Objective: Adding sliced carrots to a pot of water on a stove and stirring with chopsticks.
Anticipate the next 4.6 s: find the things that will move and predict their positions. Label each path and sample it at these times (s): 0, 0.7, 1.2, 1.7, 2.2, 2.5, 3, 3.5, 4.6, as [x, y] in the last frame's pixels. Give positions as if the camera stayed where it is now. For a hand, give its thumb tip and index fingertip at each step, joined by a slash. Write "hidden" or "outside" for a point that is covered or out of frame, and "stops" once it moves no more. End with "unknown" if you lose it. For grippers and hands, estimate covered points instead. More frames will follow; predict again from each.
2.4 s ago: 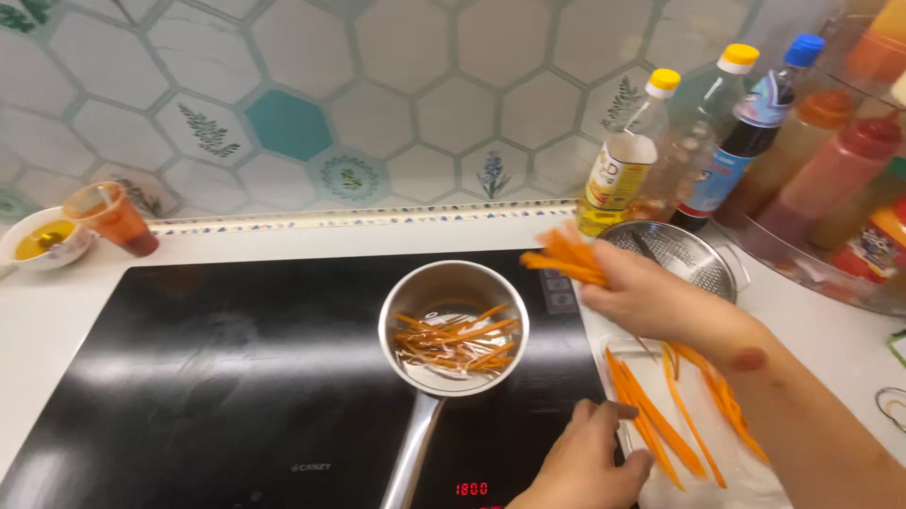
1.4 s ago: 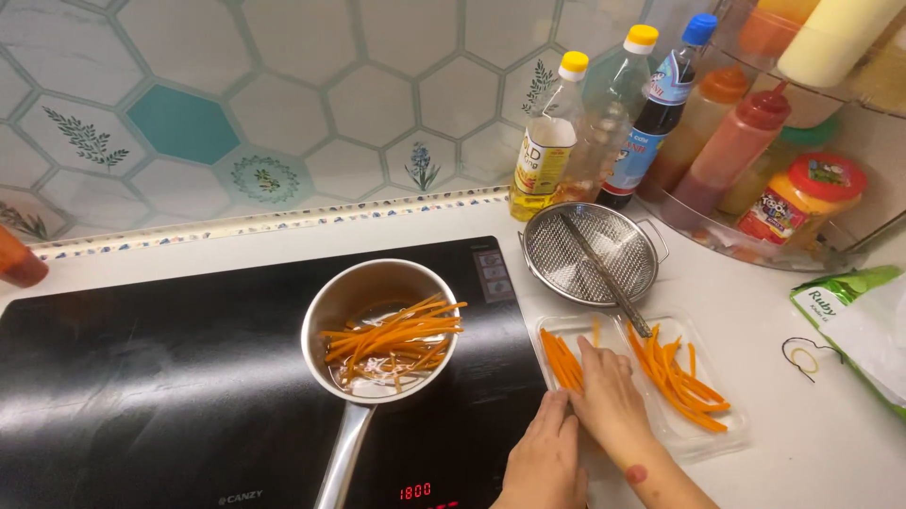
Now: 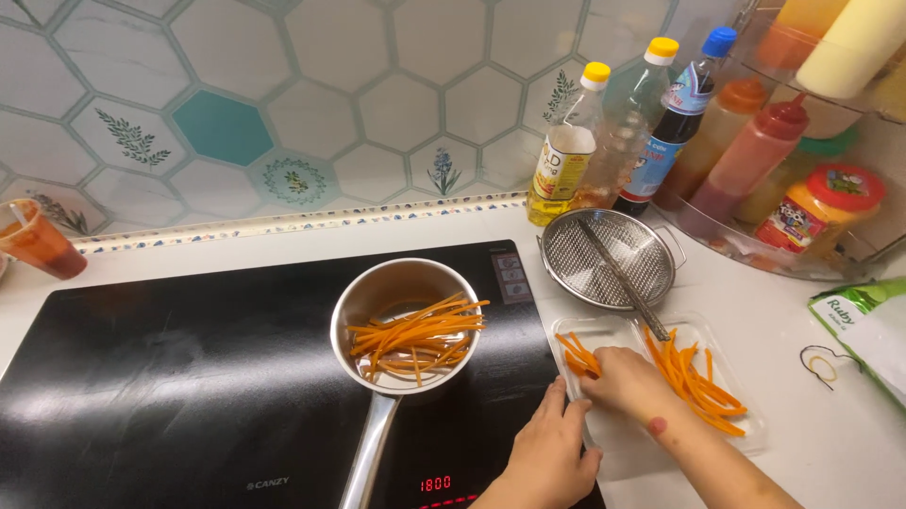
steel saucepan: [405, 328] [405, 328] [405, 328] [382, 325] [363, 336] stops
pair of dark chopsticks: [623, 280] [623, 280] [620, 276] [579, 210] [402, 324] [412, 327] [399, 333] [358, 336] [389, 302]
bunch of carrot strips: [580, 356] [421, 294] [424, 324] hidden hidden hidden hidden hidden hidden
left hand: [596, 458]/[585, 401] [458, 383]/[452, 351] [370, 419]/[366, 404] [408, 450]/[411, 452] [400, 450]/[400, 458] stops
right hand: [580, 378]/[599, 375] [427, 312]/[439, 293] [654, 286]/[608, 267] [597, 189]/[580, 206] [442, 313]/[451, 306] [457, 319]/[461, 314] [446, 321]/[451, 316] [417, 333]/[421, 328] [432, 287]/[440, 291]

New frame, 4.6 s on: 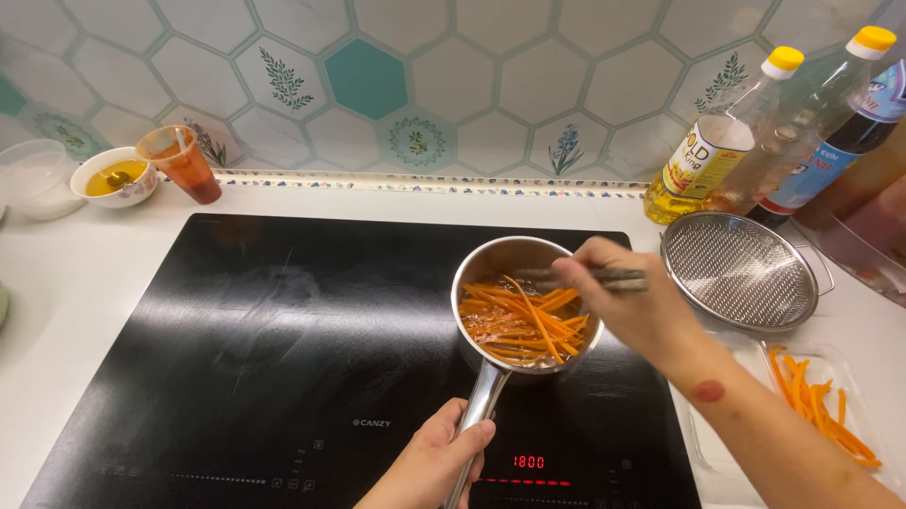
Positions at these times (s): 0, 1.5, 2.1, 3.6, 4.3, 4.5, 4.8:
pair of dark chopsticks: [578, 279] [554, 303] [608, 271] [573, 288] [557, 302] [564, 295] [598, 276]
right hand: [562, 270]/[566, 275] [548, 304]/[554, 302] [587, 248]/[592, 272] [556, 281]/[558, 285] [551, 301]/[550, 297] [557, 284]/[554, 287] [585, 263]/[578, 267]

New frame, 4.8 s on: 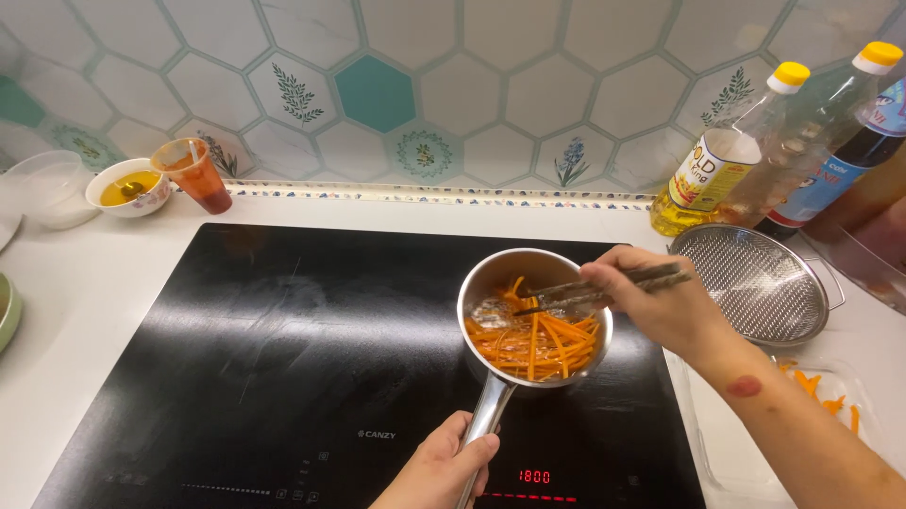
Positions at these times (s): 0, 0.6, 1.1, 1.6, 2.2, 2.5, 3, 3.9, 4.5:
pair of dark chopsticks: [600, 290] [624, 278] [628, 296] [609, 278] [573, 295] [559, 302] [569, 322] [581, 300] [586, 317]
right hand: [588, 276]/[581, 279] [596, 252]/[597, 266] [603, 277]/[600, 283] [583, 277]/[579, 275] [571, 273]/[561, 280] [547, 300]/[544, 295] [558, 322]/[555, 314] [564, 295]/[556, 293] [564, 307]/[565, 308]

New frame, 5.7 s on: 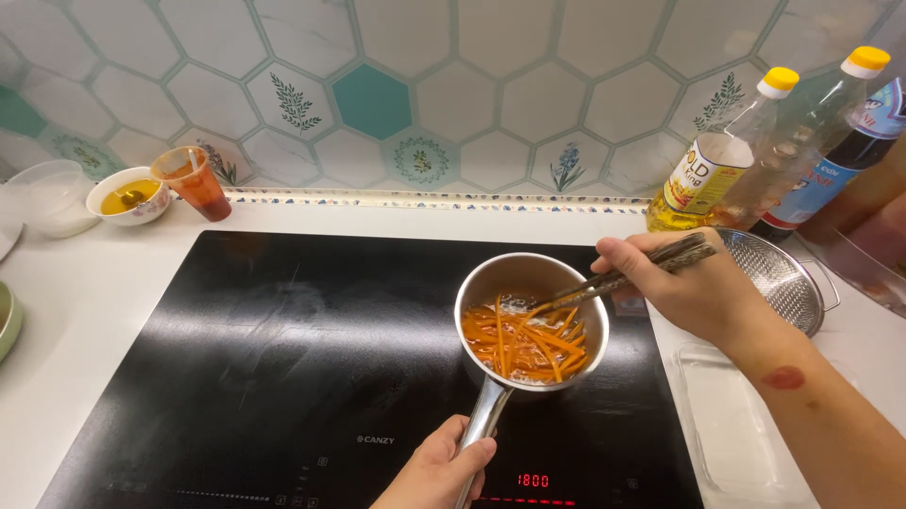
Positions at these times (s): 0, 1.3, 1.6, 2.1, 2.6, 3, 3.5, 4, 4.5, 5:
pair of dark chopsticks: [617, 279] [572, 324] [576, 335] [580, 319] [592, 317] [590, 325] [596, 323] [626, 302] [606, 298] [642, 286]
right hand: [605, 257]/[597, 270] [569, 323]/[561, 315] [576, 335]/[565, 326] [572, 318]/[569, 312] [586, 314]/[584, 310] [584, 315]/[587, 314] [593, 313]/[594, 311] [617, 297]/[615, 295] [599, 280]/[591, 282] [634, 254]/[628, 268]

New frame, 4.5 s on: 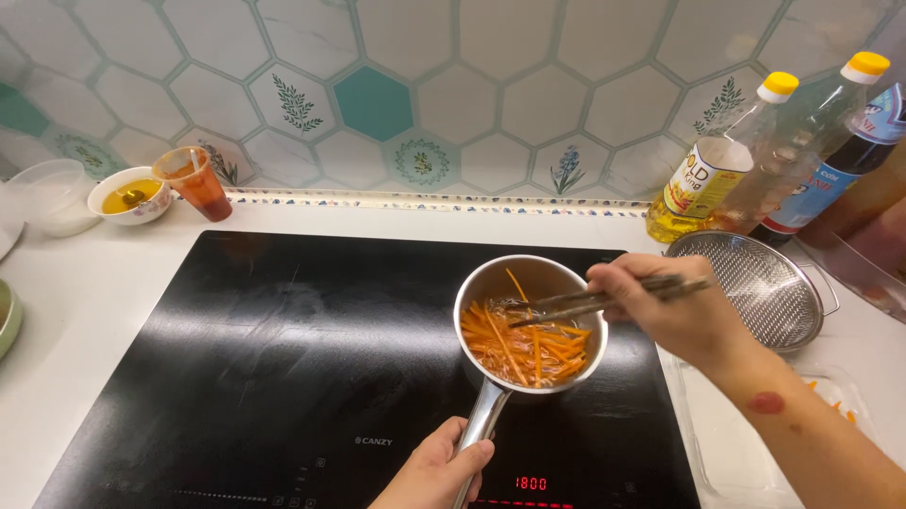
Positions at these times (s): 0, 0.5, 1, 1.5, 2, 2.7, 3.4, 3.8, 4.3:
pair of dark chopsticks: [606, 300] [642, 288] [612, 308] [575, 328] [607, 314] [612, 306] [595, 314] [569, 334] [583, 333]
left hand: [490, 448]/[489, 446] [491, 446]/[488, 446] [492, 447]/[490, 445] [490, 446]/[488, 446] [491, 445]/[489, 446] [468, 434]/[477, 407] stops
right hand: [599, 282]/[591, 284] [635, 255]/[628, 270] [603, 286]/[608, 303] [557, 339]/[567, 332] [594, 308]/[600, 307] [607, 299]/[602, 293] [591, 311]/[585, 306] [566, 331]/[563, 322] [578, 331]/[577, 324]

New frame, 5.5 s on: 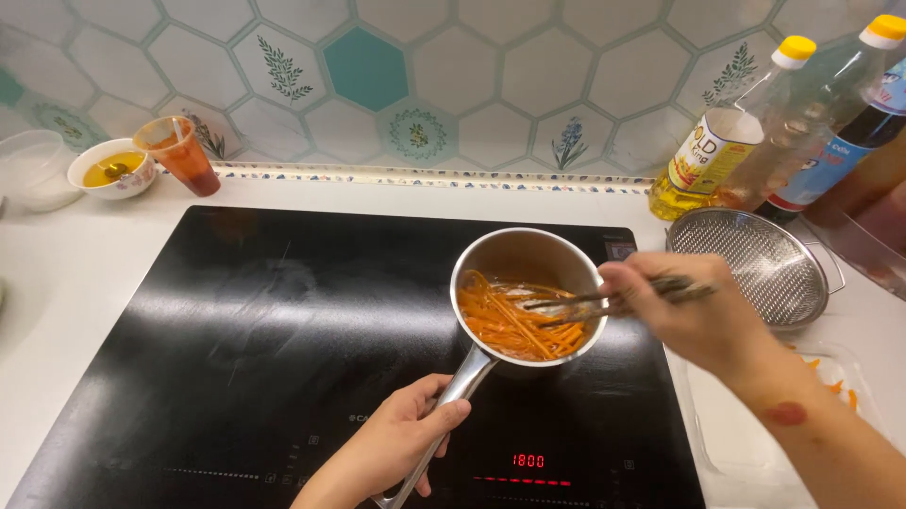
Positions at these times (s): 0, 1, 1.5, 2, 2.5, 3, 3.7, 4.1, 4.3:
pair of dark chopsticks: [617, 300] [623, 292] [569, 304] [585, 284] [633, 291] [605, 304] [630, 281] [616, 275] [632, 279]
left hand: [465, 405]/[470, 391] [462, 407]/[469, 400] [463, 407]/[470, 402] [464, 407]/[470, 402] [463, 409]/[469, 403] [462, 409]/[470, 404] [463, 409]/[470, 402] [465, 413]/[471, 412] [468, 414]/[473, 413]
right hand: [609, 278]/[610, 285] [621, 259]/[616, 276] [569, 286]/[565, 290] [579, 277]/[576, 274] [603, 262]/[630, 279] [592, 300]/[595, 293] [607, 275]/[621, 276] [603, 282]/[612, 280] [613, 261]/[630, 268]

